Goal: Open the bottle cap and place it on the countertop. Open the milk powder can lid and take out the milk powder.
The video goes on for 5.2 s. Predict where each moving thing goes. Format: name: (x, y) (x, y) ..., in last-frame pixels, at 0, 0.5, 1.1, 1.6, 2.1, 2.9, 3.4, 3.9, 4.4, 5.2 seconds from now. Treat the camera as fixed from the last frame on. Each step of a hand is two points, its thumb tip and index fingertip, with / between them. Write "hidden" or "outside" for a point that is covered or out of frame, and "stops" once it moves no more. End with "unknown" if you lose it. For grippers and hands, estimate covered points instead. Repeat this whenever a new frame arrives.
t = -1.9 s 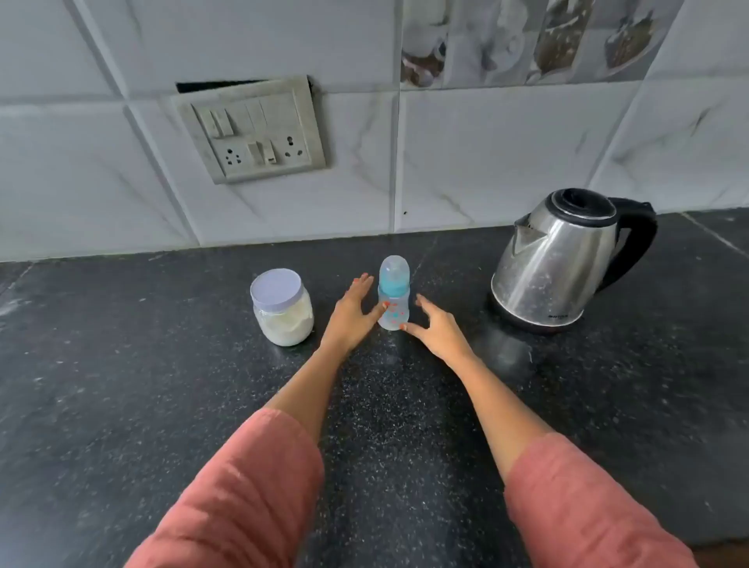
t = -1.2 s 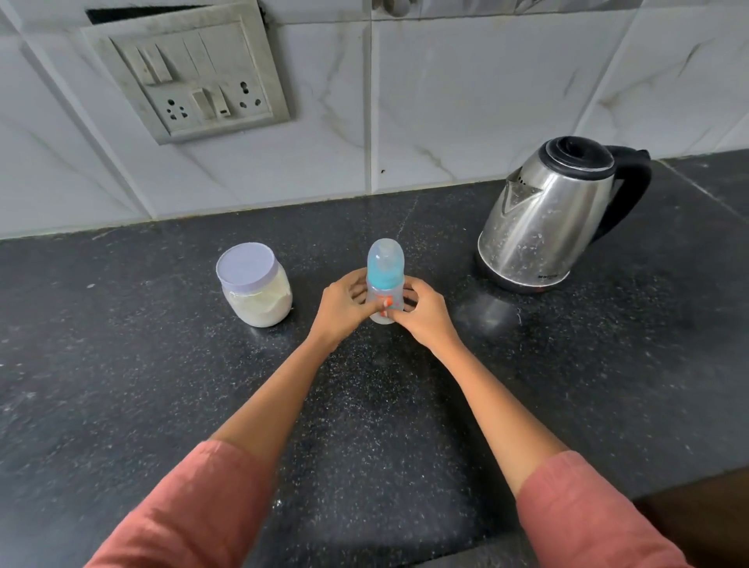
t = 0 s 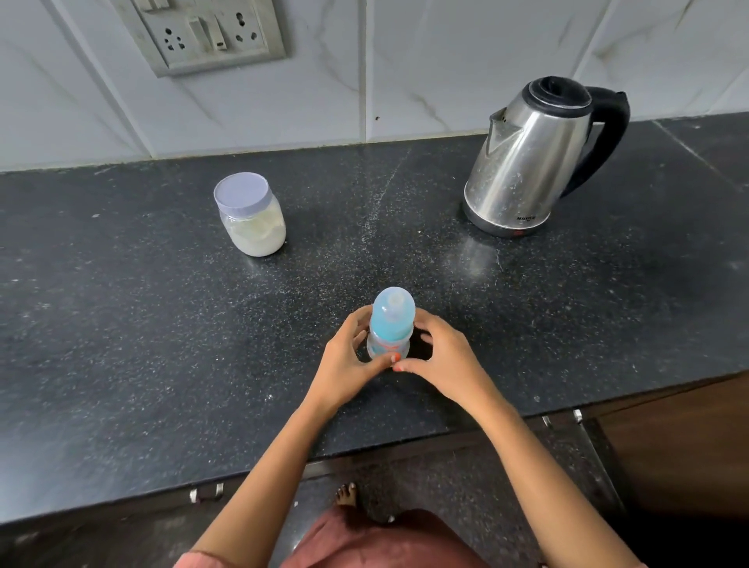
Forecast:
blue and clear bottle cap: (392, 314) (385, 317) (386, 321) (393, 313) (392, 318) (394, 317) (393, 320) (396, 310) (477, 271) (485, 315)
left hand: (398, 356)/(379, 307) (407, 352)/(395, 322) (406, 355)/(395, 324) (406, 356)/(394, 319) (406, 355)/(393, 319) (407, 357)/(393, 316) (407, 356)/(393, 316) (406, 357)/(393, 316) (406, 358)/(393, 312) (412, 367)/(388, 309)
right hand: (391, 366)/(404, 308) (375, 333)/(383, 280) (396, 339)/(371, 315) (381, 329)/(374, 290) (394, 343)/(357, 305) (397, 325)/(366, 305) (398, 325)/(364, 310) (400, 329)/(369, 292) (472, 278)/(476, 244) (474, 322)/(490, 278)

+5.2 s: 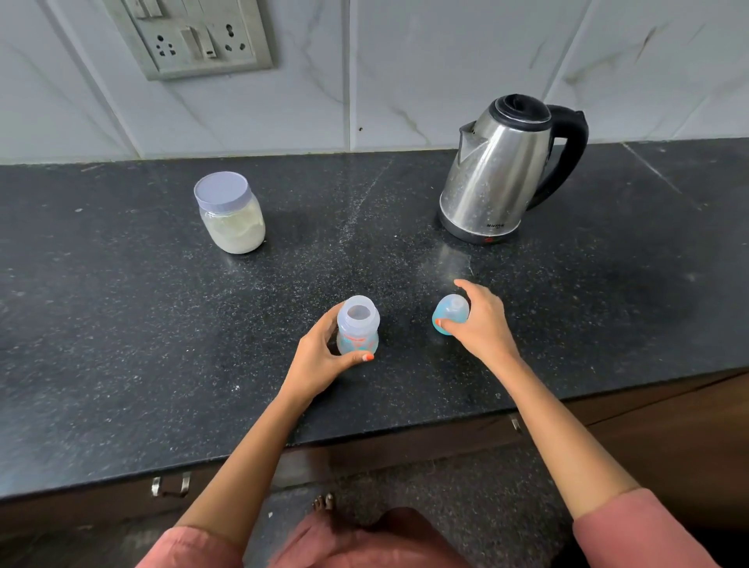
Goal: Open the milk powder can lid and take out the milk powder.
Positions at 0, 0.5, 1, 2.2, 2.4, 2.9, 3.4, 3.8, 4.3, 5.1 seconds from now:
clear printed baby bottle: (358, 329) (340, 323) stops
clear jar of milk powder: (233, 223) (233, 223) (232, 223) (224, 326) (223, 340) (211, 348) (208, 344) (206, 341) (216, 339) (217, 345)
round lavender jar lid: (221, 190) (221, 190) (222, 190) (214, 293) (213, 307) (195, 308) (189, 308) (198, 314) stops
left hand: (376, 360)/(356, 304) (261, 287)/(243, 264) (237, 249)/(209, 207) (232, 353)/(197, 292) (236, 367)/(198, 304) (241, 369)/(204, 300) (247, 352)/(212, 302) (241, 359)/(210, 293) (245, 360)/(210, 294) (248, 362)/(213, 298)
right hand: (440, 320)/(457, 279) (348, 238)/(348, 220) (244, 231)/(252, 189) (231, 348)/(242, 280) (232, 359)/(240, 286) (176, 343)/(219, 266) (166, 319)/(216, 297) (178, 336)/(213, 290) (166, 295)/(184, 290) (174, 342)/(189, 283)

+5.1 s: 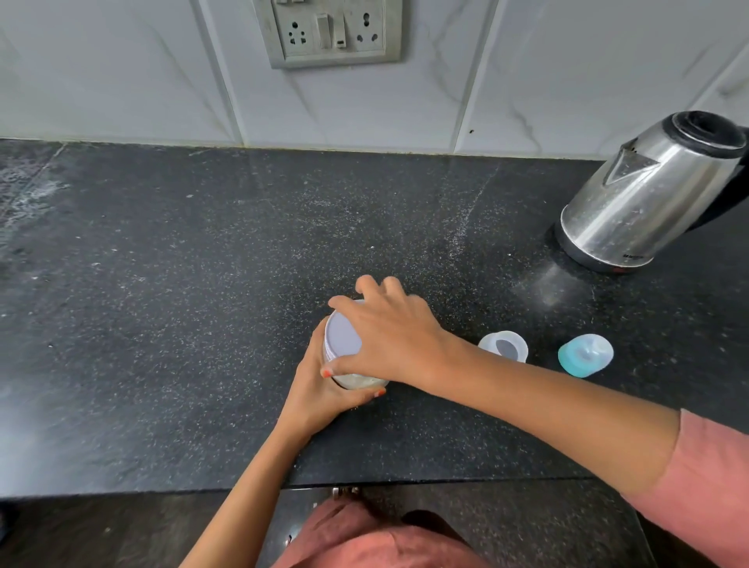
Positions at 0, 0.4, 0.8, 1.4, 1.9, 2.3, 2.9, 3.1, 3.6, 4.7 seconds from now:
clear jar of milk powder: (356, 368) (354, 368) (361, 348) stops
round lavender jar lid: (348, 334) (350, 342) (358, 254) (361, 274) stops
small mint plastic scoop: hidden hidden (364, 341) (364, 341) (364, 341) (355, 340) (360, 322) (355, 327) (354, 354) (359, 358)
right hand: (322, 364)/(330, 298) (367, 365)/(314, 335) (347, 274)/(335, 226) (352, 293)/(348, 246) (368, 321)/(363, 325) (373, 315)/(362, 314) (372, 303)/(365, 306) (363, 314)/(358, 316) (358, 340)/(355, 341) (358, 352)/(354, 352)

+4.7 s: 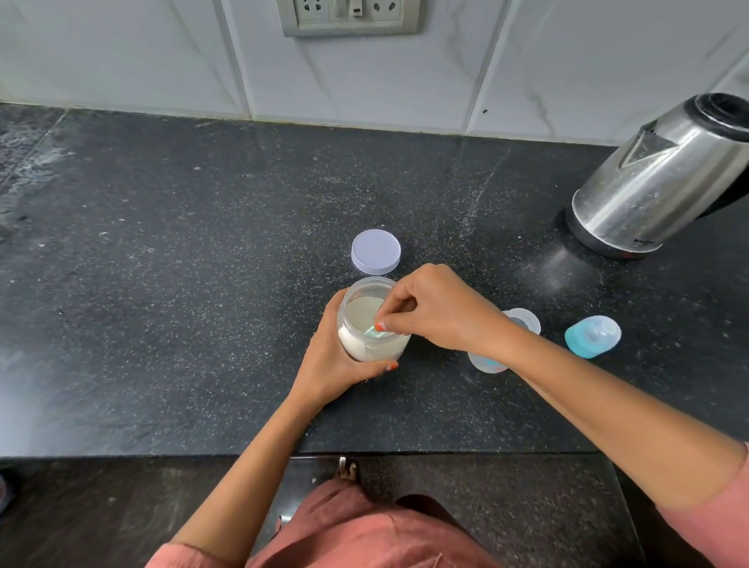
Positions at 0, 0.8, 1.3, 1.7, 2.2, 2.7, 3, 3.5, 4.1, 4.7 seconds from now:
clear printed baby bottle: (510, 334) (510, 334) (510, 334) (510, 334) (510, 334) (510, 334) (510, 334) (510, 334) (519, 354) (394, 381)
clear jar of milk powder: (373, 324) (375, 324) (374, 324) (375, 323) (374, 323) (374, 326) (389, 330) stops
small mint plastic scoop: (374, 330) (372, 329) (375, 330) (381, 316) (398, 306) (399, 301) (392, 300) (388, 303) (396, 290) (394, 296)
left hand: (400, 364)/(367, 286) (399, 364)/(367, 288) (397, 365)/(368, 288) (398, 365)/(368, 289) (400, 368)/(369, 289) (389, 364)/(349, 283) (389, 345)/(357, 304) (515, 380)/(481, 314) (521, 375)/(501, 324) (410, 397)/(378, 336)
right hand: (375, 323)/(370, 324) (371, 311)/(370, 313) (377, 313)/(376, 317) (401, 296)/(398, 297) (423, 297)/(421, 295) (423, 290)/(422, 288) (416, 284)/(411, 282) (413, 282)/(407, 282) (423, 270)/(418, 271) (422, 283)/(417, 282)

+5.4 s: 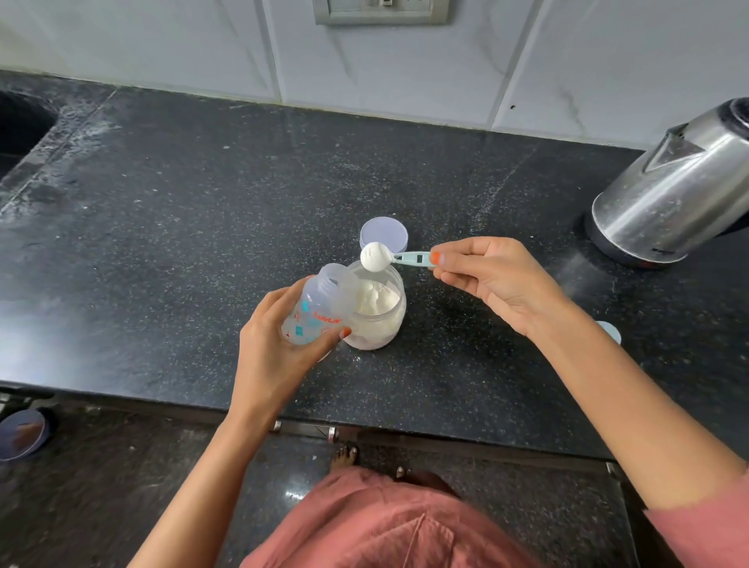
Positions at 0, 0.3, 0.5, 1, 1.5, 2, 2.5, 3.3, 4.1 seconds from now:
clear printed baby bottle: (320, 307) (325, 303) (330, 301) (337, 295) (340, 294) (338, 297) (337, 298) (334, 301) (319, 301)
small mint plastic scoop: (397, 258) (382, 256) (380, 257) (378, 258) (378, 258) (374, 262) (382, 248) (371, 268) (380, 281)
left hand: (347, 331)/(321, 275) (352, 326)/(326, 273) (358, 324)/(335, 272) (366, 315)/(343, 272) (366, 316)/(347, 273) (363, 316)/(345, 275) (365, 319)/(344, 273) (369, 323)/(342, 274) (344, 318)/(318, 271)
right hand: (431, 258)/(431, 252) (415, 257)/(415, 251) (412, 260)/(410, 254) (409, 271)/(411, 272) (412, 276)/(415, 280) (408, 282)/(413, 287) (419, 265)/(420, 250) (406, 286)/(410, 288) (401, 275)/(398, 275)

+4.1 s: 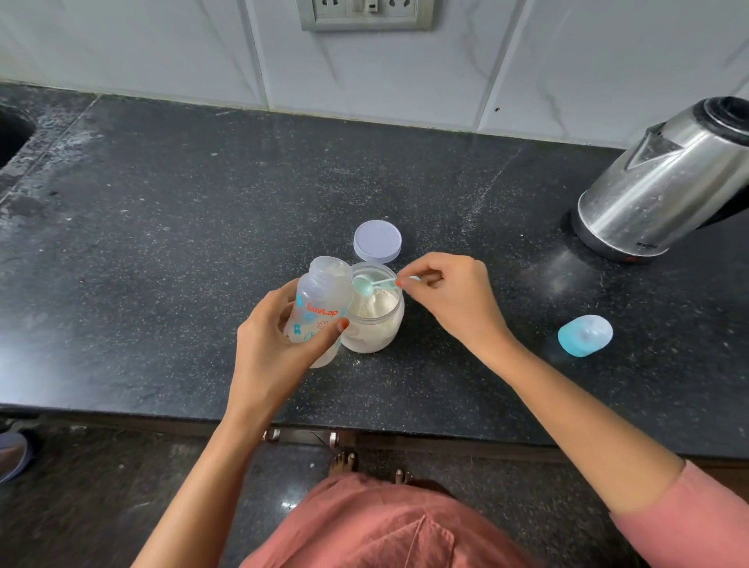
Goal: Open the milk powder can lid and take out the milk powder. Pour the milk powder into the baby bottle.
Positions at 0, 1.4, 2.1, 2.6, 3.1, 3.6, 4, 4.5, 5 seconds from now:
clear printed baby bottle: (318, 306) (434, 292) (544, 231) (568, 203) (566, 192) (543, 199) (529, 201) (512, 210) (506, 210)
small mint plastic scoop: (378, 283) hidden (366, 304) stops
steel kettle with black handle: (660, 182) (660, 182) (660, 182) (644, 193) (645, 194) (649, 187) (658, 187) (633, 209) (635, 204)
left hand: (345, 322)/(317, 276) (456, 318)/(444, 266) (563, 249)/(542, 210) (583, 216)/(565, 180) (583, 204)/(562, 172) (561, 217)/(540, 184) (540, 221)/(531, 185) (523, 228)/(511, 192) (515, 229)/(503, 191)
right hand: (400, 277)/(396, 277) (468, 284)/(465, 275) (727, 191)/(731, 180) outside outside outside outside (732, 139)/outside (709, 128)/(727, 119)

